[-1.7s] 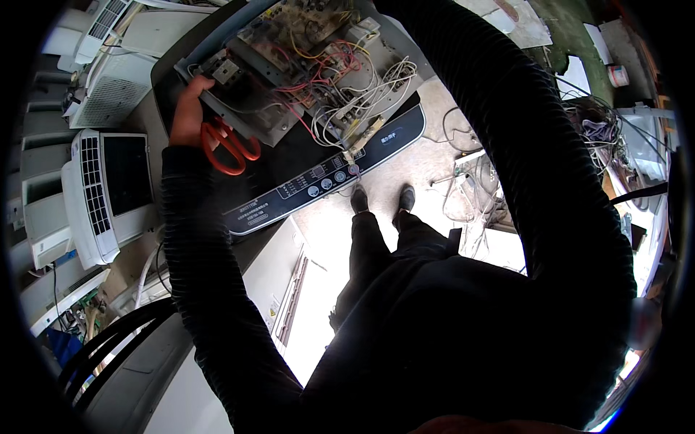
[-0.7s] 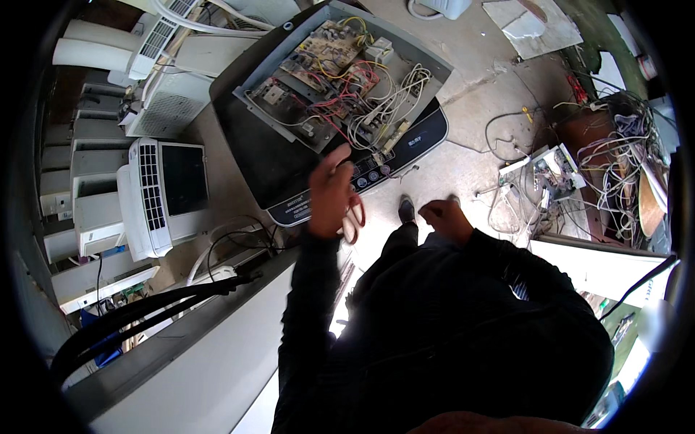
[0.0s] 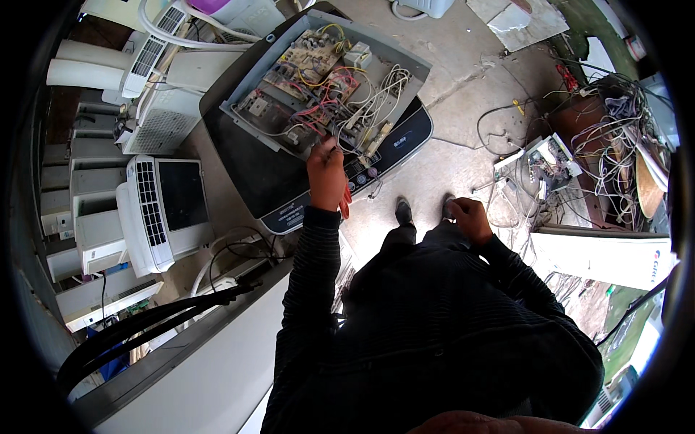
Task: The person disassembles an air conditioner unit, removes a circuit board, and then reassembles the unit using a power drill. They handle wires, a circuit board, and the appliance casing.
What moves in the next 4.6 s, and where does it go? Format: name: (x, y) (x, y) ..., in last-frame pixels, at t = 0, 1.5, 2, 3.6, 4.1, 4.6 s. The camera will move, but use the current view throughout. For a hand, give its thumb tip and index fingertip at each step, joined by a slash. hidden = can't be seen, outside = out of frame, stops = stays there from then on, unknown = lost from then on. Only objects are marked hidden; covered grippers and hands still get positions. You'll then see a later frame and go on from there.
left hand: (339, 151)/(343, 143) (325, 136)/(324, 139) (329, 138)/(326, 140) (337, 122)/(352, 135) (336, 126)/(349, 140) (340, 101)/(346, 115)
right hand: (450, 205)/(448, 210) (448, 208)/(447, 212) (451, 208)/(449, 212) (456, 97)/(455, 100) (410, 59)/(421, 68) (401, 62)/(420, 69)

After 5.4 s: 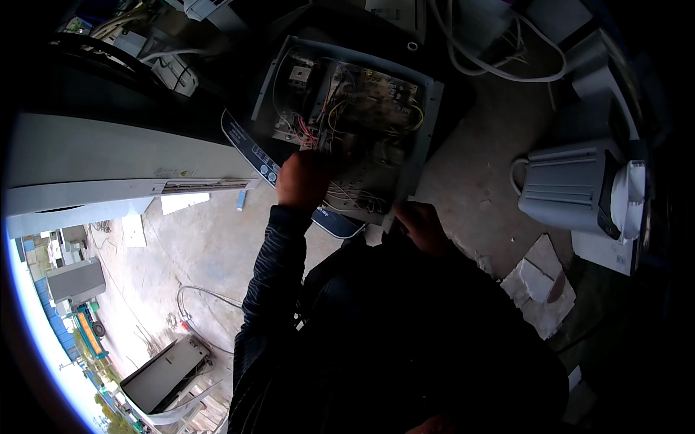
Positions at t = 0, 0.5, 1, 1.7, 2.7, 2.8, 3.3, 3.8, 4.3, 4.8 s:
red-handled scissors: hidden hidden hidden hidden (313, 219) (317, 222) (322, 224) (333, 219) (458, 209) (462, 159)
left hand: (330, 159)/(322, 168) (312, 163)/(304, 179) (307, 171)/(302, 180) (304, 169)/(294, 175) (304, 166)/(307, 158) (300, 169)/(308, 158) (297, 170)/(310, 158) (257, 149)/(301, 154) (304, 159)/(304, 155) (309, 164)/(306, 154)
right hand: (396, 206)/(401, 226) (395, 204)/(399, 223) (398, 207)/(402, 226) (397, 208)/(400, 227) (415, 206)/(417, 222) (423, 204)/(423, 219) (337, 235)/(335, 212) (341, 243)/(340, 224) (427, 224)/(440, 229) (438, 175)/(448, 176)

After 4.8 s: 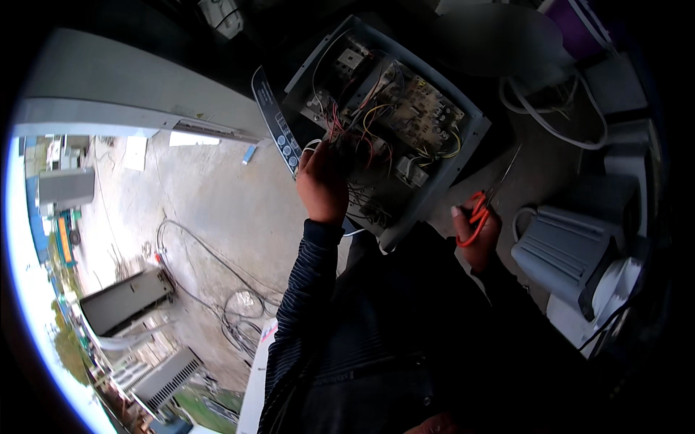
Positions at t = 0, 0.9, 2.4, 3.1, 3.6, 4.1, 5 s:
red-handled scissors: (482, 204) (493, 173) (501, 172) (500, 170) (500, 171) (501, 179) (427, 322)
left hand: (330, 155)/(330, 143) (335, 158)/(331, 149) (306, 154)/(306, 152) (311, 155)/(310, 153) (321, 145)/(323, 159) (320, 176)/(329, 179) (570, 371)/(575, 358)
right hand: (454, 210)/(462, 215) (471, 189)/(477, 192) (480, 185)/(486, 189) (479, 184)/(484, 188) (479, 183)/(483, 187) (479, 195)/(485, 194) (435, 325)/(430, 320)

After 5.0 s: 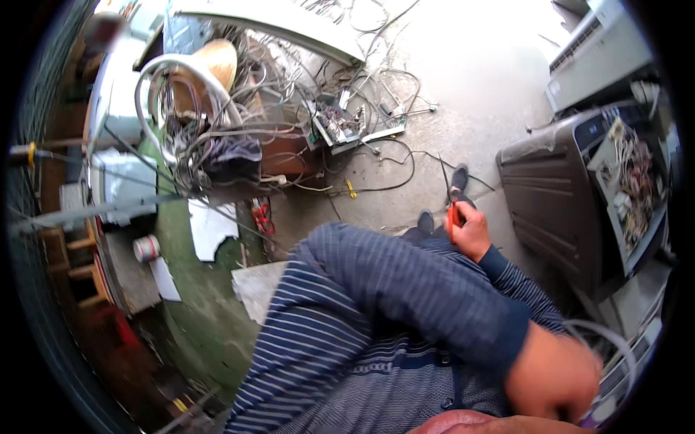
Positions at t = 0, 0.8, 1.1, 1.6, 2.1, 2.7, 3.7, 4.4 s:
red-handled scissors: (452, 208) (373, 112) (335, 112) (337, 106) (337, 105) (350, 102) (463, 97) outside
metal control box with green circuit board and black terminal blocks: (347, 117) (347, 117) (331, 123) (332, 120) (335, 115) (353, 110) (400, 38) outside
left hand: (543, 418)/(560, 408) (337, 161)/(328, 162) (339, 149)/(337, 148) (343, 143)/(342, 145) (341, 136)/(342, 137) (353, 130)/(355, 133) (377, 38)/(383, 41) outside
right hand: (447, 219)/(453, 212) (371, 115)/(379, 113) (341, 109)/(343, 106) (340, 106)/(339, 97) (342, 103)/(345, 100) (353, 101)/(356, 96) (467, 87)/(449, 94) outside

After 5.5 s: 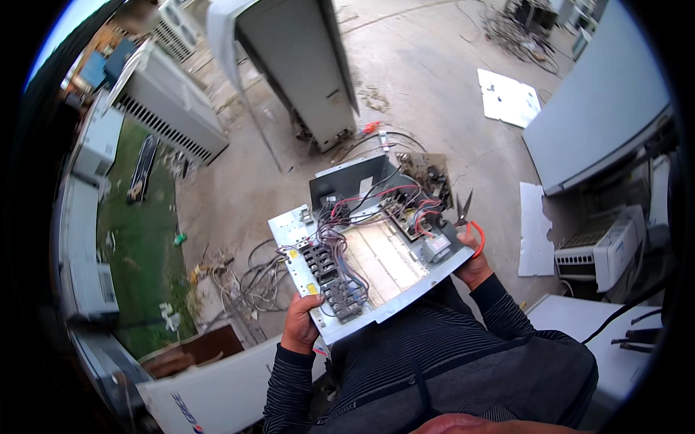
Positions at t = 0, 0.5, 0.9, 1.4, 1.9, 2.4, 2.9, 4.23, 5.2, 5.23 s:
red-handled scissors: (467, 227) (503, 119) (500, 94) (501, 103) (482, 86) (479, 81) (477, 88) (392, 4) (396, 16) (396, 16)
metal control box with green circuit board and black terminal blocks: (372, 245) (429, 103) (433, 83) (433, 91) (426, 96) (426, 96) (425, 98) (423, 96) (421, 68) (419, 68)
left hand: (319, 299)/(322, 276) (371, 112)/(383, 115) (389, 89)/(395, 94) (396, 99)/(400, 100) (386, 121)/(391, 114) (378, 123)/(387, 110) (377, 119)/(383, 105) (395, 116)/(402, 109) (391, 100)/(397, 89) (391, 100)/(396, 89)
right hand: (461, 236)/(439, 232) (499, 109)/(484, 109) (494, 85)/(479, 83) (495, 101)/(482, 94) (478, 101)/(469, 93) (474, 99)/(468, 87) (468, 100)/(472, 91) (385, 4)/outside (454, 70)/(446, 49) (452, 70)/(444, 49)

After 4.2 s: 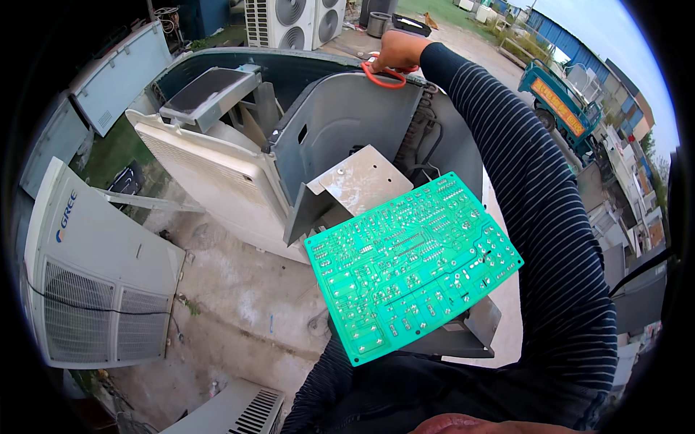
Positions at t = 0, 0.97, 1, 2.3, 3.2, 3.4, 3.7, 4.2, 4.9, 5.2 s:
red-handled scissors: (387, 72) (380, 86) (380, 86) (380, 86) (380, 86) (380, 86) (380, 86) (380, 86) (380, 86) hidden
metal control box with green circuit board and black terminal blocks: (404, 260) (408, 210) (404, 209) (400, 190) (403, 190) (386, 185) (384, 200) (377, 197) (378, 196) (373, 205)
left hand: (343, 284)/(361, 274) (346, 255)/(364, 238) (345, 255)/(362, 238) (364, 228)/(374, 213) (349, 213)/(363, 200) (341, 219)/(354, 206) (351, 237)/(363, 224) (356, 242)/(369, 229) (357, 239)/(364, 229) (350, 240)/(363, 230)
right hand: (373, 68)/(394, 62) (477, 234)/(470, 174) (471, 231)/(464, 172) (466, 165)/(445, 121) (486, 173)/(448, 123) (462, 170)/(436, 125) (452, 193)/(435, 152) (442, 183)/(422, 146) (432, 187)/(408, 151) (425, 194)/(400, 156)

